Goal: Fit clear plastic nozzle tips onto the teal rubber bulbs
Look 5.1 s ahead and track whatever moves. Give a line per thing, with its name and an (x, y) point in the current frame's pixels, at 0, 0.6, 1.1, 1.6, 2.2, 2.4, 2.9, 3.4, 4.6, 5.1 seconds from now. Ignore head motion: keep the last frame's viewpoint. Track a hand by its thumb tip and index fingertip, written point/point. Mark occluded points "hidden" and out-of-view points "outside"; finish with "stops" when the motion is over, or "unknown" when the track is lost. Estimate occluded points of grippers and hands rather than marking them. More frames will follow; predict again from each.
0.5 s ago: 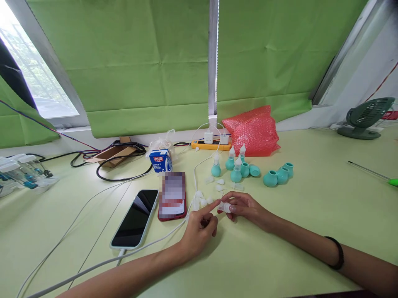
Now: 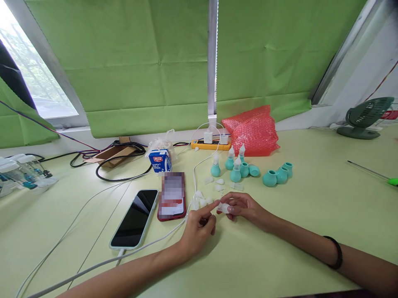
clear plastic connector tube: (225, 209) (224, 210) (222, 212) (221, 215) (220, 217) (219, 216) (219, 216) (218, 218) (218, 215) (214, 213)
teal rubber bulb: (244, 170) (244, 170) (244, 170) (244, 170) (244, 170) (244, 170) (244, 170) (244, 170) (244, 171) (232, 199)
left hand: (214, 218)/(220, 200) (214, 218)/(220, 203) (218, 212)/(214, 195) (224, 218)/(220, 198) (226, 221)/(220, 208) (224, 219)/(216, 207) (226, 224)/(220, 209) (227, 224)/(223, 214) (224, 220)/(220, 205) (219, 211)/(211, 215)
right hand: (227, 208)/(221, 204) (227, 211)/(220, 206) (226, 220)/(220, 201) (226, 225)/(219, 207) (225, 226)/(218, 210) (226, 226)/(217, 208) (235, 192)/(233, 186) (237, 188)/(234, 179) (247, 176)/(246, 176) (237, 198)/(235, 191)

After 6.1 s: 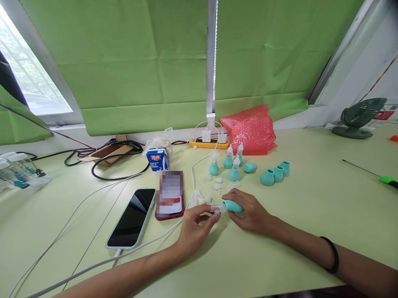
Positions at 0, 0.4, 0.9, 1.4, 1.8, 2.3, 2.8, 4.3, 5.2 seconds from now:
clear plastic connector tube: (217, 209) (217, 208) (218, 214) (220, 220) (217, 213) (215, 209) (213, 212) (214, 208) (216, 213)
teal rubber bulb: (233, 206) (234, 212) (236, 216) (237, 220) (234, 214) (217, 226) (206, 225) (203, 218) (206, 222)
clear plastic nozzle tip: (217, 186) (217, 186) (217, 186) (217, 186) (217, 186) (217, 186) (217, 186) (221, 190) (222, 207)
teal bulb with clear nozzle: (234, 172) (234, 172) (234, 172) (234, 172) (234, 172) (234, 172) (234, 172) (220, 171) (215, 172)
left hand: (220, 215)/(220, 212) (220, 213)/(220, 216) (223, 221)/(226, 224) (226, 230)/(230, 236) (220, 221)/(223, 217) (215, 216)/(218, 213) (217, 215)/(216, 220) (216, 212)/(215, 213) (219, 216)/(218, 222)
right hand: (232, 210)/(222, 201) (230, 211)/(223, 209) (227, 223)/(227, 221) (232, 240)/(226, 223) (225, 226)/(225, 222) (227, 215)/(220, 204) (232, 192)/(225, 185) (224, 193)/(221, 189) (225, 203)/(226, 210)

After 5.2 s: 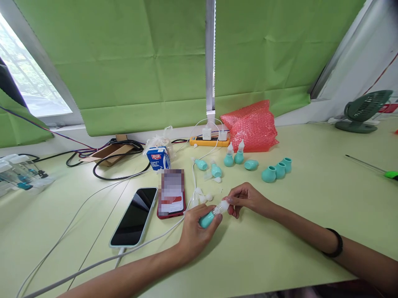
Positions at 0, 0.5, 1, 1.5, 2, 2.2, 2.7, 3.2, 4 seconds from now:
clear plastic connector tube: (218, 211) (217, 212) (221, 215) (222, 214) (223, 214) (222, 216) (220, 212) (221, 210) (241, 169)
teal rubber bulb: (207, 220) (207, 221) (209, 228) (210, 228) (210, 228) (210, 226) (210, 231) (211, 229) (239, 178)
clear plastic nozzle tip: (224, 205) (224, 207) (229, 210) (228, 212) (230, 214) (228, 215) (225, 205) (225, 202) (243, 163)
left hand: (220, 214)/(219, 220) (220, 216)/(222, 218) (224, 216)/(220, 231) (224, 216)/(218, 230) (225, 217)/(216, 233) (225, 219)/(218, 235) (221, 209)/(223, 227) (218, 206)/(225, 220) (221, 221)/(229, 228)
right hand: (227, 201)/(227, 208) (226, 202)/(219, 204) (233, 214)/(224, 207) (236, 217)/(227, 211) (236, 220)/(232, 217) (235, 221)/(229, 213) (227, 205)/(219, 200) (227, 204)/(223, 208) (245, 165)/(242, 161)

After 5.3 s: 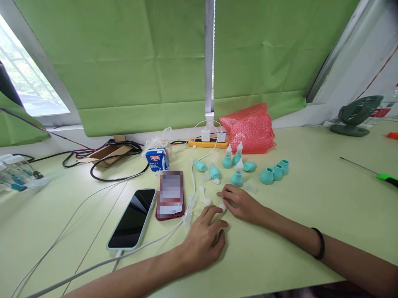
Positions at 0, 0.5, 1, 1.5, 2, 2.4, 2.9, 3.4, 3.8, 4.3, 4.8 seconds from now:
clear plastic connector tube: hidden hidden hidden hidden hidden (230, 224) (224, 220) (227, 224) (226, 221) (225, 218) (225, 217)
small clear valve piece: hidden hidden hidden (221, 201) (221, 202) (223, 200) (225, 216) (225, 218) (226, 215) (224, 213) hidden
left hand: (221, 233)/(230, 227) (204, 220)/(212, 200) (195, 212)/(209, 201) (224, 232)/(228, 231) (220, 224)/(223, 224) (227, 245)/(230, 243) (217, 223)/(222, 229) (221, 223)/(225, 221) (223, 223)/(226, 217) (218, 222)/(224, 225) (217, 220)/(220, 219)
right hand: (225, 200)/(217, 199) (225, 197)/(220, 199) (221, 219)/(218, 223) (223, 201)/(225, 199) (222, 203)/(222, 202) (224, 202)/(225, 200) (230, 220)/(227, 221) (231, 222)/(229, 223) (230, 219)/(228, 218) (227, 215)/(224, 214) (226, 217)/(220, 213)

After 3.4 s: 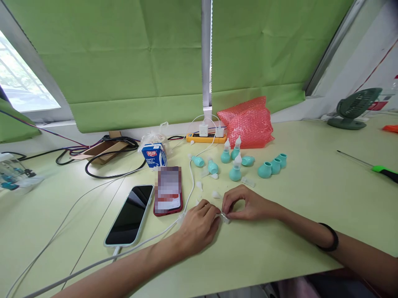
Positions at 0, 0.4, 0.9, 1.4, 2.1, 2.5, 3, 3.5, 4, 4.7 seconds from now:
clear plastic connector tube: (225, 219) (224, 215) (223, 212) (223, 212) (217, 210) (218, 211) (223, 209) (219, 209) (218, 209) (217, 213)
left hand: (219, 218)/(222, 215) (221, 218)/(223, 212) (215, 216)/(222, 220) (215, 215)/(218, 214) (216, 215)/(220, 210) (216, 215)/(221, 211) (216, 214)/(222, 208) (214, 213)/(218, 208) (215, 215)/(218, 206) (222, 219)/(223, 214)
right hand: (229, 216)/(226, 217) (228, 213)/(225, 213) (225, 209)/(222, 208) (224, 211)/(218, 207) (225, 213)/(218, 215) (223, 214)/(220, 214) (224, 215)/(219, 208) (223, 213)/(219, 208) (222, 214)/(217, 208) (225, 217)/(220, 217)

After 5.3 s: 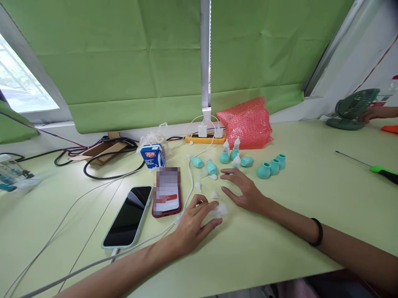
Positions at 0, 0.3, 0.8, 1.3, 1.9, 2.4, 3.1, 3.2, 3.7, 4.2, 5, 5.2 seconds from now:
clear plastic nozzle tip: (237, 160) (237, 160) (229, 155) hidden hidden (229, 155) stops
teal rubber bulb: (246, 161) (246, 161) (247, 161) (247, 161) (237, 186) (233, 203) (229, 209) (229, 210) (224, 212) (213, 211) (202, 214) (203, 214)
clear plastic connector tube: (220, 210) (220, 210) (219, 214) (217, 210) (212, 203) (216, 209) (216, 212) (218, 214) (211, 204) (201, 201) (213, 206) (213, 206)
clear plastic nozzle tip: (215, 195) (215, 195) (215, 195) (215, 195) (215, 195) (215, 195) (215, 195) (215, 195) (215, 195) (215, 195) (217, 195) (224, 192)
left hand: (219, 220)/(221, 206) (217, 218)/(220, 205) (218, 221)/(220, 210) (216, 218)/(218, 206) (212, 212)/(213, 202) (216, 215)/(217, 205) (215, 220)/(221, 212) (215, 221)/(223, 215) (213, 213)/(215, 209) (205, 206)/(211, 202) (216, 212)/(217, 204) (216, 211)/(217, 205)
right hand: (224, 189)/(219, 181) (209, 176)/(207, 170) (233, 158)/(229, 155) (250, 166)/(241, 159) (242, 191)/(238, 176) (233, 210)/(227, 200) (225, 217)/(222, 210) (226, 220)/(222, 213) (220, 229)/(214, 209) (231, 201)/(224, 185) (220, 199)/(215, 195) (227, 197)/(221, 191)

